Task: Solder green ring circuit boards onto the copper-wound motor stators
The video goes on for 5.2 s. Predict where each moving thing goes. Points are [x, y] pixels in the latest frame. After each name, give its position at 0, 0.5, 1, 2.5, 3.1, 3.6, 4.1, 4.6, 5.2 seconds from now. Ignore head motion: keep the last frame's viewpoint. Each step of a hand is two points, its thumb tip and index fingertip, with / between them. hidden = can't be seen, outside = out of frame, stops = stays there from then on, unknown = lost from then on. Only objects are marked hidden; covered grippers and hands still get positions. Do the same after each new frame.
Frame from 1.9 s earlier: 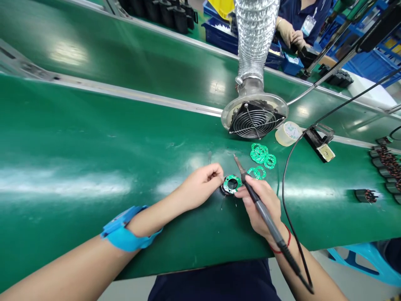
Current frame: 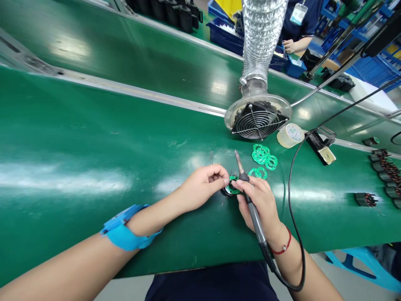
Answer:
soldering iron: [253, 209] [279, 208] [280, 213] [253, 210] [277, 215] [256, 200] [276, 195] [260, 200] [267, 196]
motor stator with green ring board: [231, 187] [232, 186] [232, 186] [230, 188] [231, 188] [232, 188] [244, 190] [232, 188] [237, 191]
left hand: [230, 180]/[226, 184] [222, 179]/[221, 182] [223, 177]/[219, 181] [227, 180]/[225, 184] [223, 176]/[221, 182] [224, 183]/[227, 174] [238, 205]/[240, 180] [236, 194]/[229, 178] [226, 191]/[235, 192]
right hand: [240, 196]/[235, 184] [259, 201]/[257, 187] [257, 206]/[253, 195] [241, 197]/[235, 182] [260, 209]/[254, 197] [240, 192]/[247, 171] [251, 185]/[256, 171] [248, 189]/[251, 174] [245, 201]/[258, 174]

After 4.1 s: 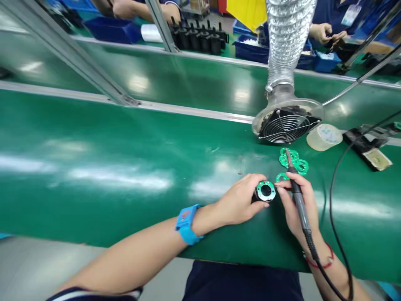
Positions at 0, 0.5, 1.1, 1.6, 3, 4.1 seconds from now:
soldering iron: [298, 199] [281, 203] [288, 199] [277, 200] [268, 203] [275, 203]
motor stator with green ring board: [264, 192] [244, 189] [236, 189] [237, 189] [249, 192] [252, 188]
left hand: [259, 207]/[259, 183] [256, 196]/[248, 180] [247, 192]/[256, 194] [252, 197]/[254, 179] [244, 181]/[243, 184] [243, 188]/[249, 185]
right hand: [271, 187]/[276, 174] [268, 192]/[271, 177] [266, 203]/[278, 177] [264, 196]/[269, 178] [256, 200]/[254, 182] [257, 195]/[266, 178]

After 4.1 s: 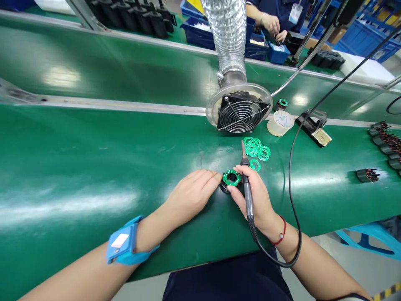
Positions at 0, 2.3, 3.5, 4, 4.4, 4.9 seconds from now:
soldering iron: [247, 191] [360, 173] [250, 168] [241, 172] [275, 196] [274, 189]
motor stator with green ring board: [230, 181] [151, 116] stops
copper-wound motor stator: [367, 176] [349, 176] [200, 180] [205, 182] [215, 184] [217, 180]
green ring circuit board: [255, 166] [255, 166] hidden [232, 173] stops
green ring circuit board: [245, 168] [245, 168] [245, 168] [230, 166] stops
left hand: [214, 182]/[221, 178] [205, 166]/[203, 139] [198, 188]/[207, 171] [211, 189]/[219, 166] [218, 192]/[226, 177] [220, 187]/[228, 171]
right hand: [230, 186]/[236, 168] [346, 173]/[355, 166] [246, 173]/[240, 160] [233, 181]/[230, 161] [255, 187]/[254, 174] [256, 186]/[258, 185]

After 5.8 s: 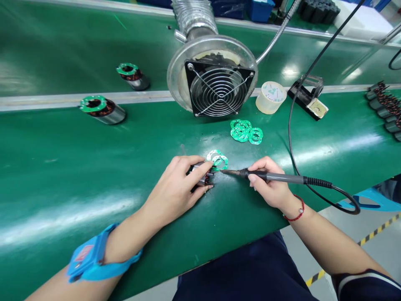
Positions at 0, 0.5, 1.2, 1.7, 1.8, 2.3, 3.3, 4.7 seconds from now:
soldering iron: [269, 176] [274, 181] [248, 183] [238, 188] [240, 195] [257, 189] [241, 195] [238, 172]
copper-wound motor stator: [200, 176] [203, 175] [201, 190] [212, 190] [215, 186] [216, 186] [219, 184] [223, 175]
green ring circuit board: [220, 162] [220, 162] [226, 178] [223, 199] [229, 191] [239, 184] [221, 180] [224, 169]
left hand: [207, 179]/[211, 164] [206, 179]/[213, 164] [215, 195]/[206, 175] [218, 199]/[221, 179] [209, 195]/[219, 176] [211, 202]/[218, 178] [218, 188]/[221, 171] [208, 180]/[207, 182]
right hand: [248, 176]/[250, 174] [253, 176]/[254, 168] [230, 183]/[229, 165] [222, 190]/[221, 170] [223, 195]/[224, 176] [238, 194]/[240, 164] [226, 191]/[225, 170] [221, 182]/[220, 160]

